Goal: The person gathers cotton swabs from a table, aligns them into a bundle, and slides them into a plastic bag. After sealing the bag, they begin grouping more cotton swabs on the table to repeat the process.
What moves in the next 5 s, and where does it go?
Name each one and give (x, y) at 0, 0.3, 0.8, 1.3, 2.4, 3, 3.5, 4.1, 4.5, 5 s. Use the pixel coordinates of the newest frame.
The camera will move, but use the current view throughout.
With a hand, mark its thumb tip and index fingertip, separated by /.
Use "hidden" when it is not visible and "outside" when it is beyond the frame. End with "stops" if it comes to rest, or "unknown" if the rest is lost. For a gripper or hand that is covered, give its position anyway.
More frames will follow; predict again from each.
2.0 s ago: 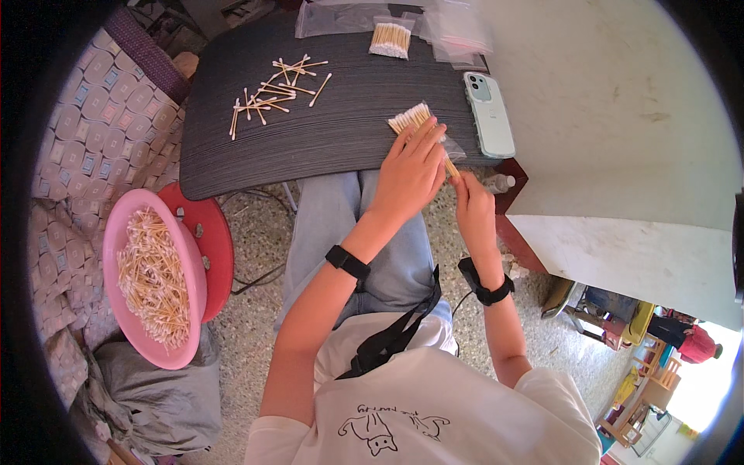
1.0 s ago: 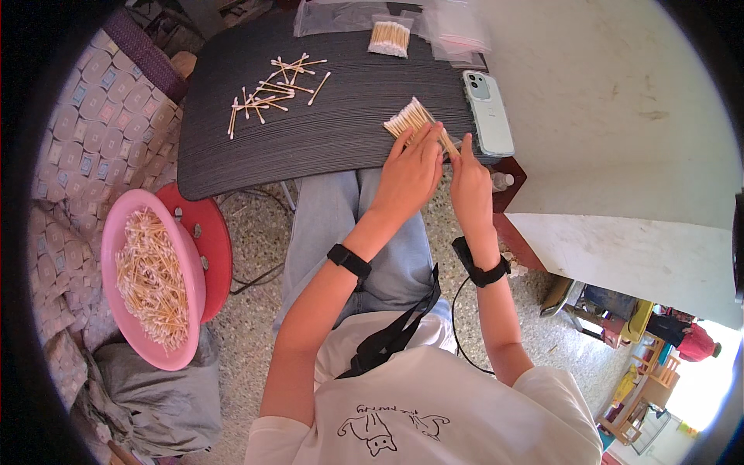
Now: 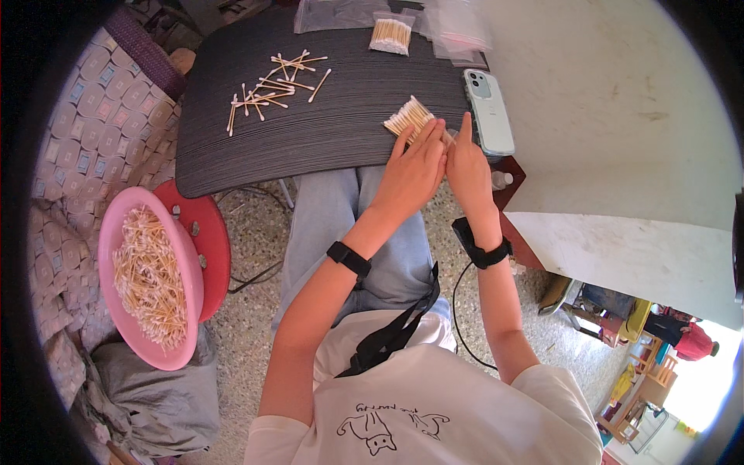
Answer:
left hand: (441, 154)/(441, 139) (439, 153)/(438, 134) (439, 155)/(440, 130) (436, 151)/(436, 139) (436, 156)/(442, 125) (431, 146)/(440, 136) (315, 277)/(318, 269) (362, 319)/(352, 325) (357, 343)/(349, 349) (344, 375)/(337, 380)
right hand: (446, 146)/(471, 115) (443, 144)/(458, 117) (452, 146)/(458, 140) (449, 147)/(452, 130) (452, 153)/(454, 148) (446, 165)/(450, 163) (466, 176)/(474, 159) (465, 197)/(462, 188) (467, 226)/(464, 218) (465, 227)/(460, 219)

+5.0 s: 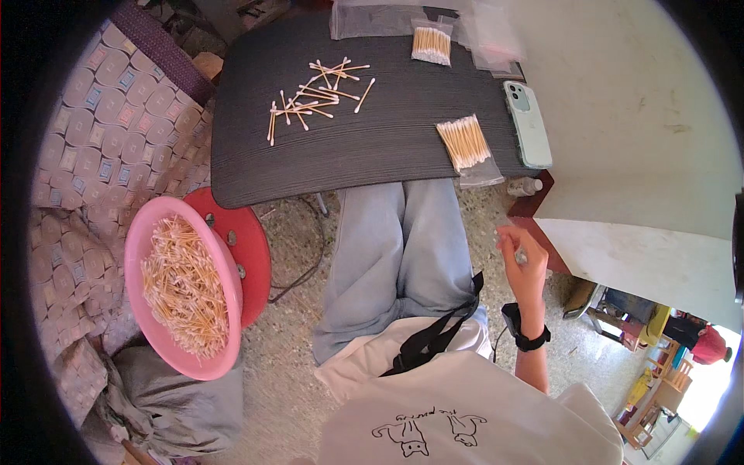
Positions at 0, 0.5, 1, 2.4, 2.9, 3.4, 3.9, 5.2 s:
bundle of cotton swabs: (309, 101) (309, 101) (309, 101) (309, 101) (309, 101) (319, 98) (322, 105) (328, 106)
left hand: (378, 378)/(370, 383) (361, 391)/(354, 395) (346, 407)/(342, 412) (357, 236)/(352, 222) (322, 120)/(298, 86) (329, 121)/(323, 93) (331, 125)/(322, 110) (322, 124)/(316, 105)
right hand: (505, 237)/(501, 229) (497, 240)/(493, 234) (507, 195)/(506, 179) (407, 199)/(400, 141) (364, 130)/(348, 87) (364, 117)/(351, 95) (365, 116)/(360, 105) (340, 118)/(337, 111)

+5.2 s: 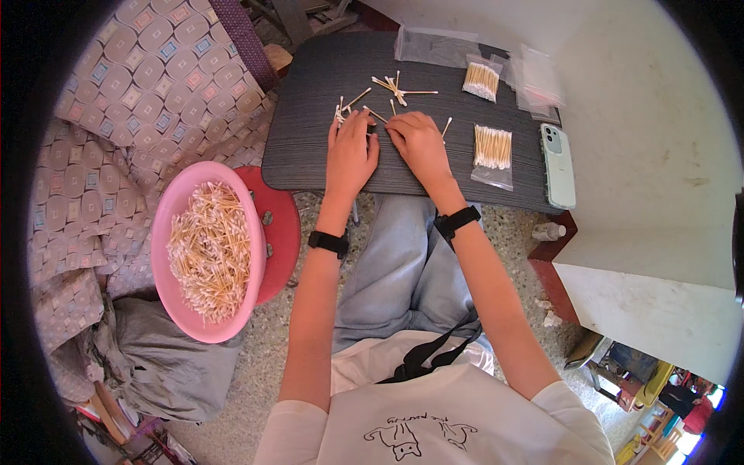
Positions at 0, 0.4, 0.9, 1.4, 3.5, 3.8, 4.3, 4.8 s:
bundle of cotton swabs: (381, 120) (391, 126) (405, 137) (411, 147) (405, 159) stops
left hand: (372, 135)/(370, 117) (362, 131)/(358, 113) (380, 140)/(394, 126) (390, 156)/(406, 142) (350, 132)/(348, 125) (360, 104)/(358, 100) (397, 130)/(404, 120) (397, 128)/(399, 122)
right hand: (390, 133)/(388, 126) (400, 137)/(398, 126) (430, 147)/(429, 132) (420, 143)/(414, 136) (421, 148)/(416, 151) (420, 147)/(415, 151) (429, 143)/(425, 133) (429, 143)/(427, 126)

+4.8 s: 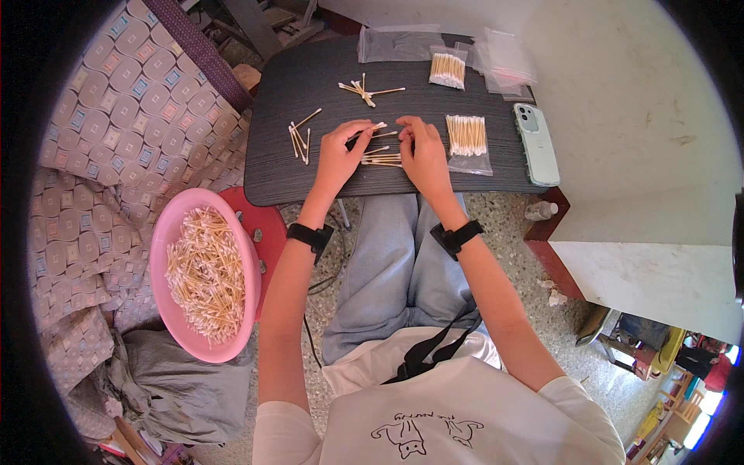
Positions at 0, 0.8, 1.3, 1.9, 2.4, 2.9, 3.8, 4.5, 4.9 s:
left hand: (371, 129)/(373, 123) (371, 135)/(376, 127) (312, 144)/(295, 134) (305, 126)/(295, 116) (303, 122)/(298, 122) (297, 140)/(291, 139) (357, 123)/(355, 119) (350, 122)/(351, 113) (368, 140)/(378, 132)

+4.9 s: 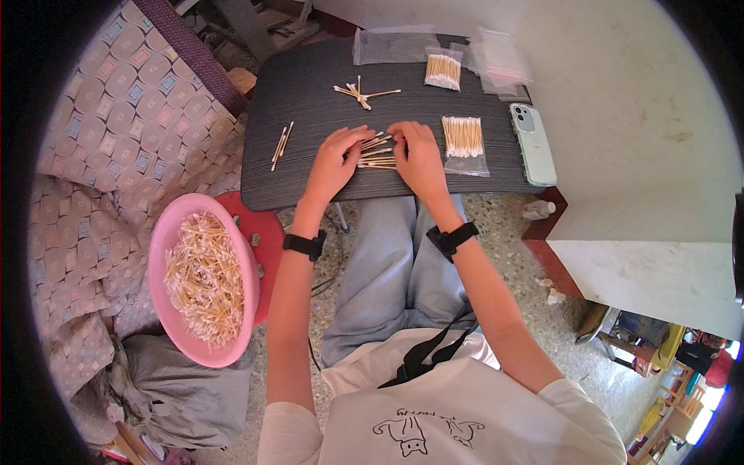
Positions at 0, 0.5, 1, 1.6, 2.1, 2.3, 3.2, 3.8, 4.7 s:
left hand: (363, 143)/(373, 135) (368, 147)/(374, 137) (361, 140)/(368, 133) (359, 139)/(365, 132) (358, 141)/(362, 137) (356, 136)/(365, 131) (351, 132)/(363, 130) (324, 130)/(343, 113) (347, 130)/(353, 112)
right hand: (399, 142)/(393, 131) (386, 145)/(385, 137) (390, 144)/(384, 142) (403, 137)/(395, 131) (401, 144)/(389, 137) (395, 151)/(377, 141) (383, 143)/(373, 130) (392, 127)/(383, 116) (375, 147)/(374, 121)

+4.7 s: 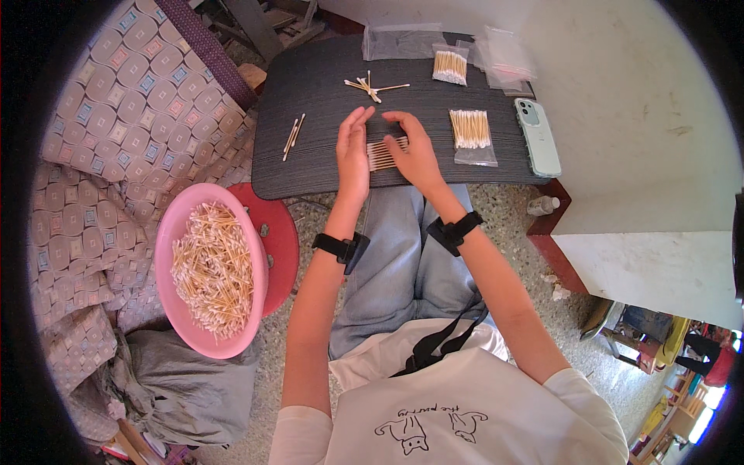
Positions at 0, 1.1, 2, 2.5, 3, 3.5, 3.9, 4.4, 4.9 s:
bundle of cotton swabs: (384, 153) (394, 150) (393, 150) (392, 151) (387, 151) (389, 153) (391, 155) (397, 164) (428, 225)
left hand: (359, 122)/(364, 105) (353, 119)/(359, 105) (389, 165)/(384, 132) (387, 164)/(382, 139) (386, 159)/(380, 145) (383, 160)/(377, 152) (380, 162)/(376, 158) (387, 173)/(380, 168) (425, 236)/(421, 221)
right hand: (386, 139)/(384, 114) (403, 130)/(399, 110) (404, 163)/(397, 131) (402, 162)/(393, 133) (400, 157)/(393, 142) (404, 156)/(401, 152) (405, 161)/(400, 153) (412, 171)/(404, 160) (440, 225)/(435, 220)

